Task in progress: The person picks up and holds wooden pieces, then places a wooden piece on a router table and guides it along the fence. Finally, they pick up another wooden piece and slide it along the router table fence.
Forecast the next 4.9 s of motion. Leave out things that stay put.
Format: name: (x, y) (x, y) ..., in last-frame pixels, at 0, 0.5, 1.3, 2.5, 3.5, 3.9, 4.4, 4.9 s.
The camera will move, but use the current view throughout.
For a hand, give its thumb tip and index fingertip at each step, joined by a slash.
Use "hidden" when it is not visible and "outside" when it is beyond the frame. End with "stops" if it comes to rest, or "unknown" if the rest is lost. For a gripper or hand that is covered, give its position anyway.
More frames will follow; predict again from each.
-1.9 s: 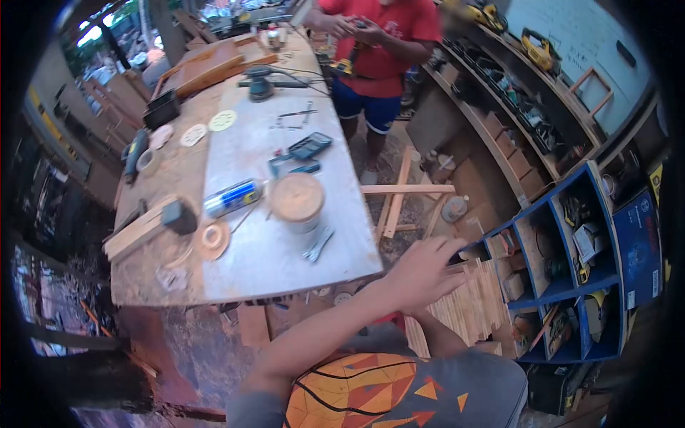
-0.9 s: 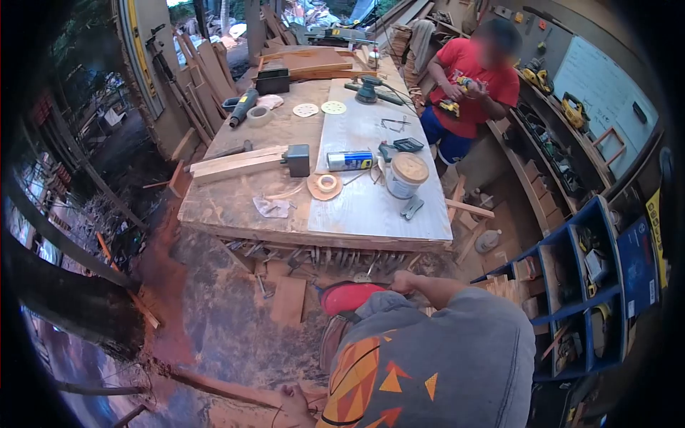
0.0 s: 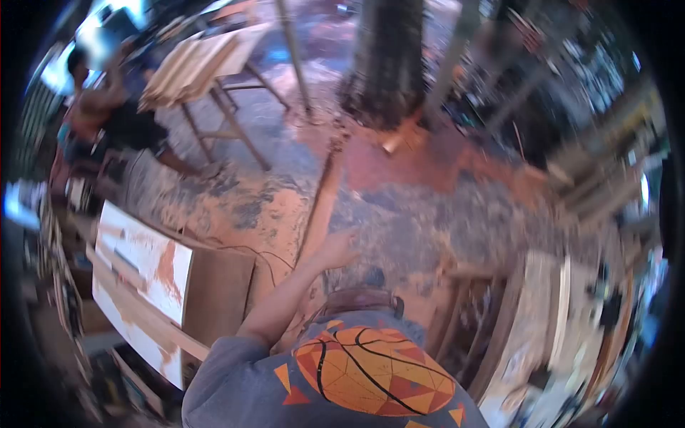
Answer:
light wooden strip with rounded profile: hidden (115, 225) (115, 225) (126, 231) (125, 232) (126, 233) (122, 230) (122, 229)
left hand: (353, 255)/(349, 231) (272, 255)/(263, 253) (283, 270)/(287, 273) (174, 168)/(181, 168) (135, 138)/(140, 133) (149, 87)/(155, 78) (179, 65)/(181, 60) (189, 59)/(191, 52)
right hand: (406, 348)/(405, 351) (404, 183)/(405, 187) (140, 149)/(144, 151) (112, 216)/(109, 224) stops

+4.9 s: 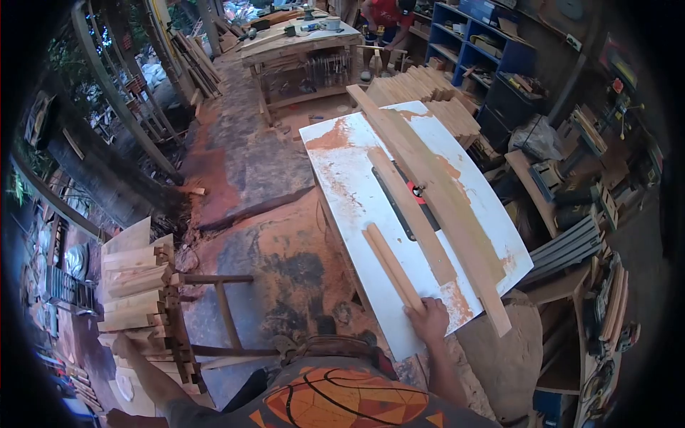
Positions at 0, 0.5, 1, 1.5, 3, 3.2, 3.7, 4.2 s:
light wooden strip with rounded profile: (395, 269) (394, 270) (392, 264) (459, 294) (488, 299) (487, 295) (512, 281) (442, 309)
pinkish grooved wooden strip: (134, 339) (87, 308) (176, 210) (387, 277) (390, 313) (397, 312) (420, 334) (366, 323)
left hand: (124, 329)/(117, 340) (78, 304)/(80, 314) (153, 209)/(161, 199) (381, 265)/(391, 267) (409, 313)/(397, 303) (421, 320)/(403, 303) (434, 350)/(415, 326) (370, 312)/(381, 308)
right hand: (407, 310)/(422, 304) (409, 311)/(423, 304) (402, 316)/(414, 312) (399, 359)/(418, 344) (467, 358)/(470, 348) (464, 362)/(467, 349) (479, 354)/(488, 333) (457, 368)/(461, 358)

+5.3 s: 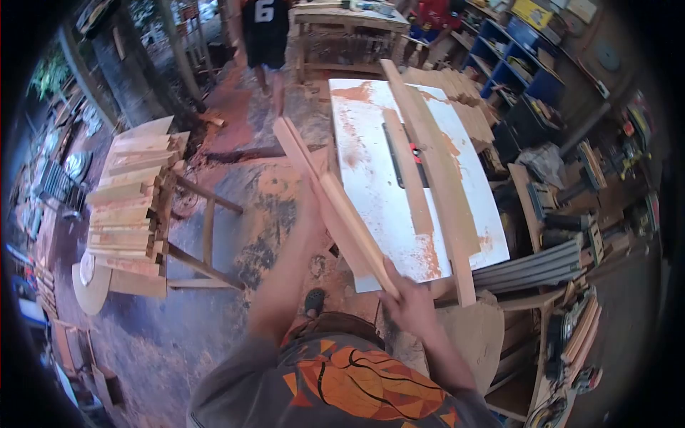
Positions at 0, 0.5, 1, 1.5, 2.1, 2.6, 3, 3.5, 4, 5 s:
light wooden strip with rounded profile: (360, 233) (328, 269) (293, 223) (275, 178) (283, 204) (323, 242) (299, 297) (258, 323) (251, 311) (277, 271)
pinkish grooved wooden strip: (322, 196) (250, 177) (255, 184) (279, 214) (276, 208) (213, 272) (226, 305) (191, 296) (182, 363) (127, 292)
left hand: (306, 172)/(330, 177) (229, 153)/(255, 163) (237, 161)/(260, 163) (261, 189)/(282, 192) (256, 190)/(275, 196) (223, 269)/(209, 265) (188, 300)/(212, 287) (208, 296)/(211, 292) (192, 359)/(181, 351) (133, 291)/(125, 284)
right hand: (385, 292)/(391, 256) (363, 323)/(360, 285) (319, 276)/(321, 240) (292, 215)/(296, 184) (302, 250)/(309, 220) (342, 284)/(349, 254) (335, 347)/(337, 320) (301, 357)/(300, 343) (270, 338)/(269, 325) (289, 295)/(296, 291)

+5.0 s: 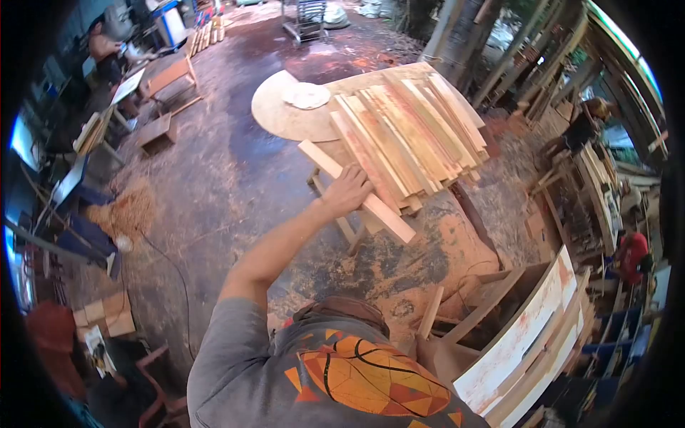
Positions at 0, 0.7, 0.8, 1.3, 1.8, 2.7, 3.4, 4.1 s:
light wooden strip with rounded profile: (431, 312) (418, 354) (420, 350) (420, 346) (425, 346) (434, 346) (405, 352) (405, 365)
pinkish grooved wooden strip: (356, 190) (354, 180) (353, 179) (351, 167) (352, 166) (360, 160) (350, 164) (347, 162)
left hand: (362, 197)/(366, 186) (348, 187)/(363, 171) (347, 178)/(358, 168) (356, 162)/(362, 158) (372, 166)/(356, 145) (373, 152)/(365, 138) (360, 157)/(357, 143) (374, 161)/(362, 144)
right hand: (419, 334)/(421, 335) (401, 359)/(407, 359) (402, 358)/(408, 358) (403, 359)/(412, 358) (406, 338)/(415, 337) (411, 360)/(418, 363) (385, 366)/(392, 368) (384, 376)/(390, 377)

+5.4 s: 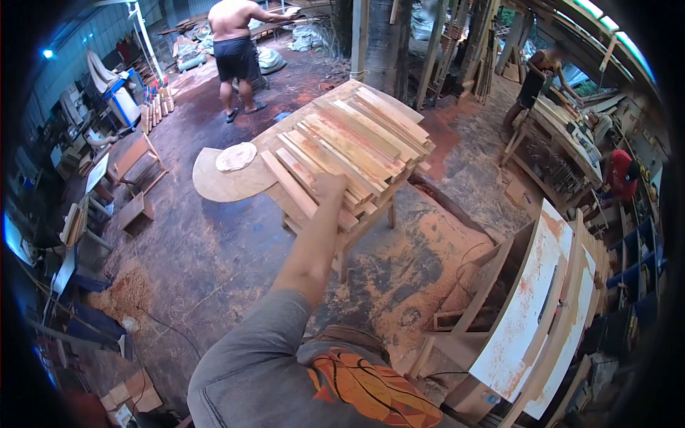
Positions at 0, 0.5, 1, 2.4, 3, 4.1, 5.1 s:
light wooden strip with rounded profile: (422, 358) (426, 361) (430, 351) (452, 272) (454, 323) (456, 331) (437, 353)
pale tan wooden strip: (323, 168) (324, 171) (322, 160) (447, 208) (439, 223) (290, 195) (293, 195)
left hand: (341, 177)/(314, 179) (334, 175)/(315, 179) (330, 151)/(309, 152) (451, 214)/(442, 196) (434, 244)/(433, 220) (300, 191)/(277, 201) (349, 222)/(355, 212)
right hand: (405, 376)/(411, 379) (408, 377)/(414, 379) (410, 372)/(417, 371) (440, 324)/(456, 306) (436, 352)/(449, 343) (446, 355)/(456, 348) (426, 373)/(437, 366)

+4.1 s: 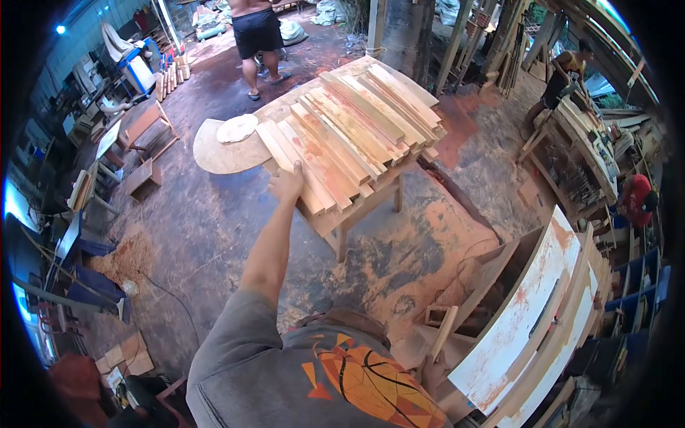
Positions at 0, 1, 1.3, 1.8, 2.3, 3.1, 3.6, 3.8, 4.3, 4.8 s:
light wooden strip with rounded profile: (443, 333) (420, 352) (415, 357) (419, 352) (417, 318) (385, 318) (394, 313) (394, 313) (386, 320) (389, 324)
brown grooved wooden strip: hidden (323, 149) (329, 142) (314, 74) (377, 193) (378, 181) (370, 172) stops
left hand: (300, 166)/(276, 173) (344, 203)/(352, 194) (330, 159)/(347, 140) (296, 22)/(297, 14) (366, 137)/(385, 145) (370, 130)/(397, 139) (355, 118)/(381, 129) (364, 119)/(392, 134) (355, 121)/(381, 118) (356, 121)/(386, 116)
right hand: (428, 356)/(440, 350) (405, 370)/(417, 365) (399, 374)/(412, 372) (399, 370)/(413, 367) (402, 370)/(419, 355) (385, 377)/(402, 357) (384, 374)/(402, 357) (386, 374)/(405, 356) (380, 381)/(400, 363) (379, 386)/(400, 369)

